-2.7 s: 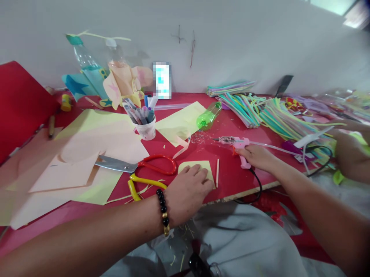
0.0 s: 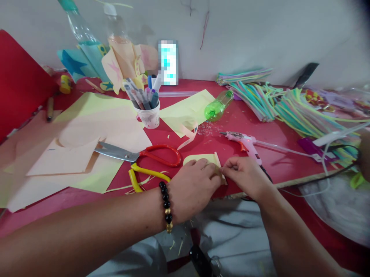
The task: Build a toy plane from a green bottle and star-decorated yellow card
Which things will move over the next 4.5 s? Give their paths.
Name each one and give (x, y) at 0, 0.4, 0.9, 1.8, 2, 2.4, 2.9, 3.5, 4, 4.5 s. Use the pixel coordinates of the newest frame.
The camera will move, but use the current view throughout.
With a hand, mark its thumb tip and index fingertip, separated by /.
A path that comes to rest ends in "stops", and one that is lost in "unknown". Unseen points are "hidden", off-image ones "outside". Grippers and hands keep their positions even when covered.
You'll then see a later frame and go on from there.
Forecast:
rounded yellow card piece: (204, 164) (204, 164) (203, 164) (207, 162) (208, 161) (210, 161) (211, 160) (210, 161) (210, 163) (210, 165)
thin peach paper strip: (221, 168) (221, 169) (220, 168) (222, 168) (224, 167) (228, 166) (229, 165) (229, 167) stops
left hand: (214, 188)/(217, 182) (214, 188)/(218, 182) (214, 189)/(218, 182) (214, 180)/(220, 173) (214, 179)/(221, 171) (218, 179)/(226, 167) (218, 177)/(224, 167) (218, 174)/(223, 167) stops
right hand: (222, 169)/(226, 176) (221, 169)/(226, 176) (222, 169)/(226, 176) (224, 170)/(225, 175) (229, 174)/(224, 175) (233, 183)/(225, 185) (232, 182)/(223, 184) (231, 182)/(223, 184) (232, 183)/(223, 182) (233, 184)/(225, 180)

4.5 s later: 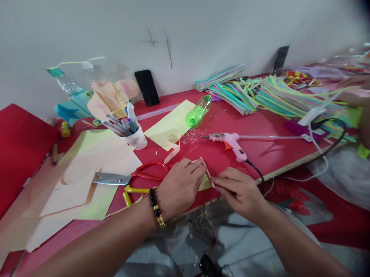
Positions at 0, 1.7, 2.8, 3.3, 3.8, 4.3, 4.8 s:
rounded yellow card piece: (197, 172) (194, 167) (186, 159) (188, 157) (190, 148) stops
rounded yellow card piece: hidden hidden (206, 186) (209, 185) (207, 179) (202, 179) (202, 179)
thin peach paper strip: (208, 172) (195, 160) (195, 160) (201, 154) (202, 145) stops
thin peach paper strip: hidden hidden (218, 165) (218, 166) (218, 161) (223, 174) (224, 163)
left hand: (203, 177)/(208, 169) (203, 183)/(200, 172) (193, 183)/(192, 187) (203, 191)/(203, 171) (201, 178)/(201, 161) (206, 207)/(212, 191) (195, 163)/(196, 165)
right hand: (219, 186)/(210, 183) (178, 110)/(179, 106) (211, 172)/(215, 171) (212, 174)/(215, 165) (211, 167)/(217, 160) (218, 193)/(211, 173) (214, 171)/(218, 161)

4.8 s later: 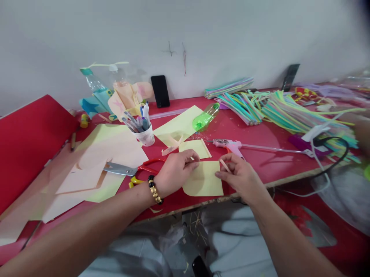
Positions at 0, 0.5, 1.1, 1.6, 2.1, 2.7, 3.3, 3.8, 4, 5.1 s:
pink hot glue gun: (232, 146) (232, 146) (232, 146) (232, 146) (233, 151) (240, 157) (249, 164) (243, 165) stops
rounded yellow card piece: (203, 178) (205, 170) stops
thin peach paper strip: (225, 166) (217, 162) (216, 171) (217, 183) (214, 181) (212, 181) stops
left hand: (198, 163)/(199, 165) (204, 192)/(210, 184) (203, 191)/(203, 190) (203, 188)/(212, 177) (202, 188)/(214, 178) stops
right hand: (215, 172)/(220, 164) (212, 165)/(215, 159) (218, 169)/(217, 169) (220, 165)/(219, 160) (233, 159)/(236, 159) unknown

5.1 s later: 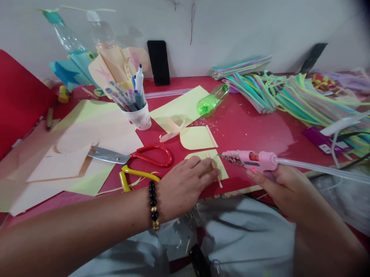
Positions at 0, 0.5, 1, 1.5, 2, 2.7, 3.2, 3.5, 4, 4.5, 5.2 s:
pink hot glue gun: (256, 161) (260, 167) (266, 174) (271, 182) (274, 186) (268, 142) (255, 142) stops
thin peach paper strip: (217, 175) (217, 175) (217, 174) (217, 174) (217, 174) (217, 175) (217, 174) (216, 171) (219, 167) (219, 165) (221, 163)
right hand: (247, 170)/(247, 174) (253, 179)/(276, 197) unknown

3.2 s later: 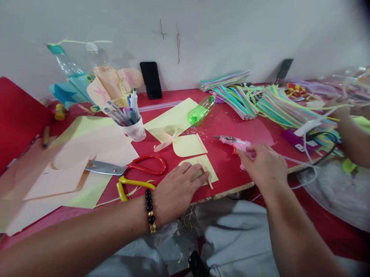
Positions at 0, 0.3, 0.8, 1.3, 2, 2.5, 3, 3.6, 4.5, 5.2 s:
thin peach paper strip: (208, 178) (207, 175) (209, 172) (209, 169) (211, 168) stops
left hand: (196, 186)/(210, 176) (196, 187)/(210, 175) (200, 189)/(212, 176) (202, 186)/(214, 173) (201, 186)/(214, 173) (201, 185)/(215, 170) stops
right hand: (237, 153)/(245, 156) (215, 188)/(220, 195) (217, 182)/(219, 190) (218, 179)/(220, 187) (219, 181)/(220, 187) (221, 180)/(219, 185) stops

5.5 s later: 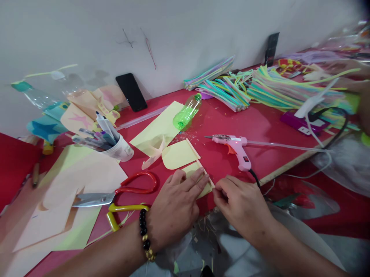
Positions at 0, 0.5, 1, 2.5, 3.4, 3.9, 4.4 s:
rounded yellow card piece: (180, 155) (180, 155) (180, 155) (178, 160) (179, 154) (171, 139) (203, 166)
rounded yellow card piece: (193, 175) (193, 176) (193, 175) (191, 185) (196, 183) (195, 180) (182, 196)
thin peach paper strip: (194, 148) (194, 148) (194, 148) (192, 152) (192, 141) (171, 126) (207, 163)
thin peach paper strip: (206, 175) (207, 176) (207, 175) (206, 176) (213, 176) (212, 174) (198, 197)
left hand: (197, 198)/(211, 178) (198, 198)/(211, 178) (199, 199)/(212, 179) (190, 150)/(190, 151) (187, 140)/(187, 142) (168, 123)/(167, 126) (202, 184)/(199, 192)
right hand: (220, 189)/(219, 195) (221, 188)/(220, 194) (219, 187)/(219, 194) (215, 171)/(210, 171) (213, 167)/(210, 164) (213, 182)/(210, 175) (224, 165)/(218, 159)

